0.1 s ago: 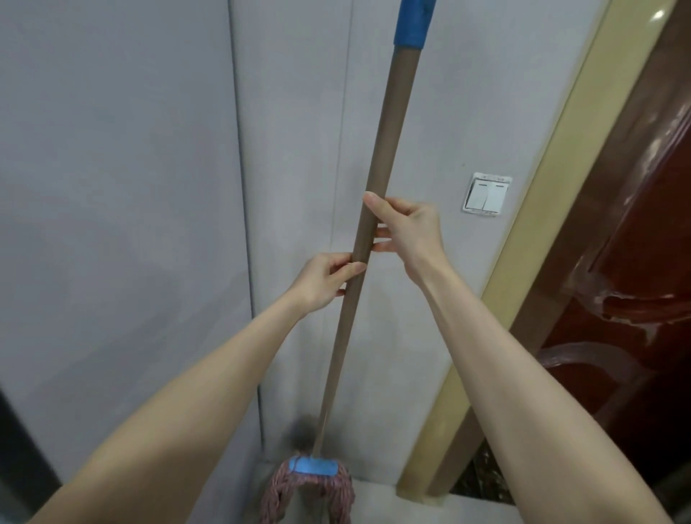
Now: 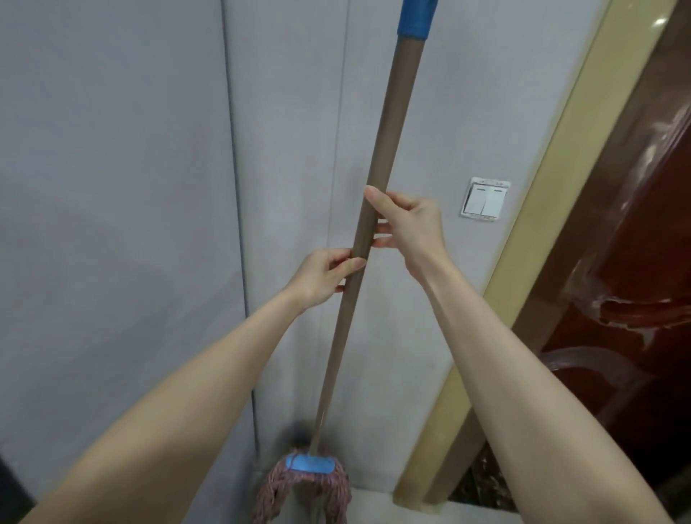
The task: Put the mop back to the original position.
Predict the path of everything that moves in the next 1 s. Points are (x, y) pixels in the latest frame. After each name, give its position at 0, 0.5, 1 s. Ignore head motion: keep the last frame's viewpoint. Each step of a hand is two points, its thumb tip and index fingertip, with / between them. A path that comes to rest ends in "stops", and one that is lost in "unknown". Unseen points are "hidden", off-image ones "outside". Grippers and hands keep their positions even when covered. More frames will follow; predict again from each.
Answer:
mop with wooden handle and blue grip: (356, 270) (344, 294) (329, 328)
left hand: (361, 258)/(369, 258) (344, 302)/(352, 297) (330, 340)/(334, 339)
right hand: (364, 191)/(363, 203) (345, 258)/(346, 263) (328, 301)/(328, 304)

